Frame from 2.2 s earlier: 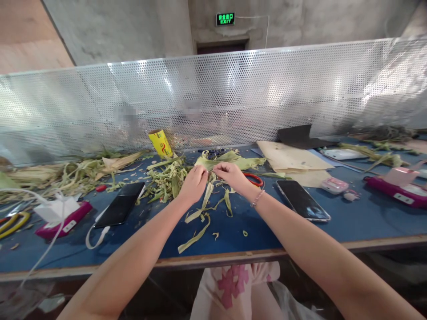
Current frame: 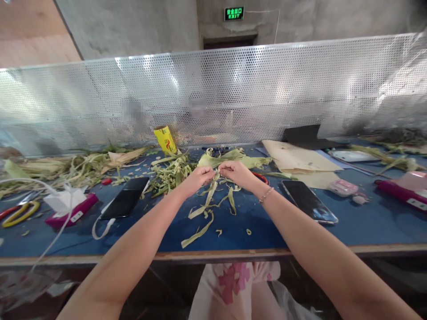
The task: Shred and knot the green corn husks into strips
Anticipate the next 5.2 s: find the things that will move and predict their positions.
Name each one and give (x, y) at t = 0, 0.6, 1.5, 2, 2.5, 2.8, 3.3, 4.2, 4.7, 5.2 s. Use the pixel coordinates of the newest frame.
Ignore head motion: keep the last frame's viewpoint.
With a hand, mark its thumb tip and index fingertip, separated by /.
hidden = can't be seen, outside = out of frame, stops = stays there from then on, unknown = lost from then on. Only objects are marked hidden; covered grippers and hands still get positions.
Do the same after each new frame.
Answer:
red and yellow handled scissors: (258, 179) (258, 179) (258, 179) (258, 179) (239, 178) (239, 179) (234, 175) (222, 164) (221, 165) (221, 170)
thin knotted corn husk strip: (217, 172) (217, 172) (215, 172) (218, 168) (211, 172) (206, 172) (201, 168) (212, 170) (212, 173) (210, 179)
left hand: (218, 173)/(209, 178) (219, 175)/(210, 182) (218, 177)/(208, 183) (215, 174)/(216, 175) (218, 173)/(210, 172) (209, 173)/(206, 167) (206, 167)/(202, 164) (215, 167)/(211, 169) stops
right hand: (219, 172)/(219, 175) (220, 173)/(220, 175) (218, 171)/(218, 175) (219, 165)/(220, 166) (243, 178)/(243, 175) (242, 184)/(243, 179) unknown

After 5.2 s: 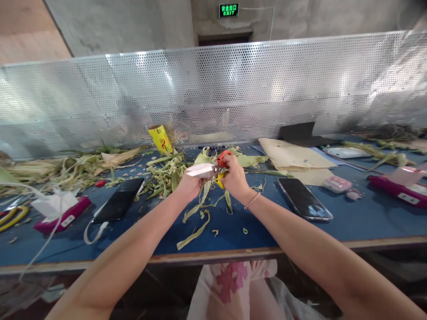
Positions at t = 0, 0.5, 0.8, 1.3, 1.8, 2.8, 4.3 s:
red and yellow handled scissors: (216, 170) (228, 159) (225, 158) (227, 158) (229, 157) (250, 181) (250, 181)
thin knotted corn husk strip: (206, 179) (211, 164) (209, 166) (210, 167) (210, 167) (209, 169) (205, 173)
left hand: (212, 169)/(208, 168) (212, 166)/(208, 167) (210, 166)/(208, 166) (212, 167)/(210, 167) (211, 165)/(209, 168) (211, 168)/(208, 168) (204, 162)/(202, 169)
right hand: (219, 174)/(219, 163) (214, 166)/(225, 159) (210, 165)/(222, 161) (211, 164)/(224, 159) (212, 165)/(225, 160) (212, 169)/(220, 173) (212, 178)/(219, 182)

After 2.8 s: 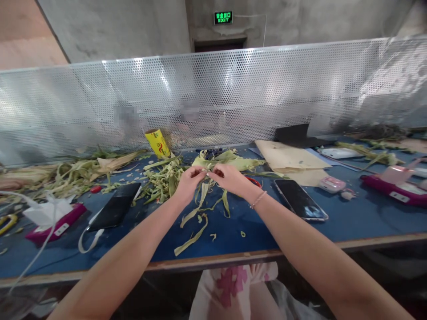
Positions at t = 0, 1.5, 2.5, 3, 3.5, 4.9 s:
left hand: (208, 172)/(205, 171) (201, 166)/(199, 173) (212, 173)/(207, 171) (211, 171)/(205, 169) (211, 173)/(206, 171) (210, 176)/(208, 176)
right hand: (210, 172)/(217, 177) (209, 181)/(216, 185) (214, 164)/(221, 172) (211, 169)/(214, 175) (212, 171)/(211, 170) (211, 174)/(215, 172)

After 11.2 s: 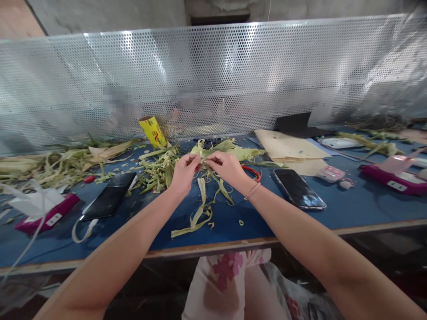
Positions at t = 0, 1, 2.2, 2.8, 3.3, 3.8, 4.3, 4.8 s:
red and yellow handled scissors: (248, 173) (248, 173) (236, 168) (213, 163) (211, 164) stops
thin knotted corn husk strip: (203, 163) (203, 164) (186, 162) (180, 158) stops
left hand: (203, 157)/(200, 159) (205, 158)/(202, 162) (192, 159)/(189, 156) (182, 155)/(180, 156) stops
right hand: (207, 162)/(206, 165) (208, 165)/(210, 170) (238, 173)/(237, 166) (213, 168)/(216, 160) (212, 170)/(213, 165) (213, 170)/(214, 166) stops

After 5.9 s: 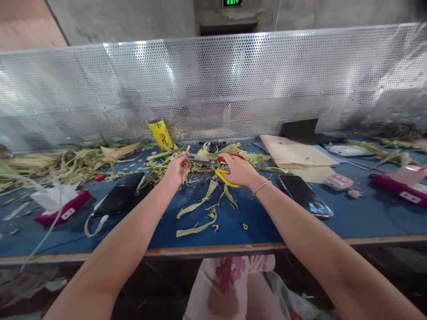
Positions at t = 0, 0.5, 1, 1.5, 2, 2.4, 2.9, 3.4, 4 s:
red and yellow handled scissors: (217, 164) (217, 162) (218, 161) (219, 159) (220, 159) (222, 159) (222, 160) (227, 157) (221, 164)
left hand: (187, 154)/(185, 154) (188, 155)/(187, 155) (194, 155)/(192, 155) (192, 154)/(190, 155) (190, 156)/(188, 156) (191, 156)/(188, 156) (192, 155)/(189, 156) (192, 154)/(191, 154) (197, 154)/(195, 156)
right hand: (220, 171)/(219, 158) (221, 169)/(221, 154) (223, 168)/(221, 153) (225, 168)/(221, 151) (227, 166)/(222, 149) (229, 165)/(224, 149) (229, 165)/(225, 152) (226, 164)/(228, 155) (220, 171)/(219, 163)

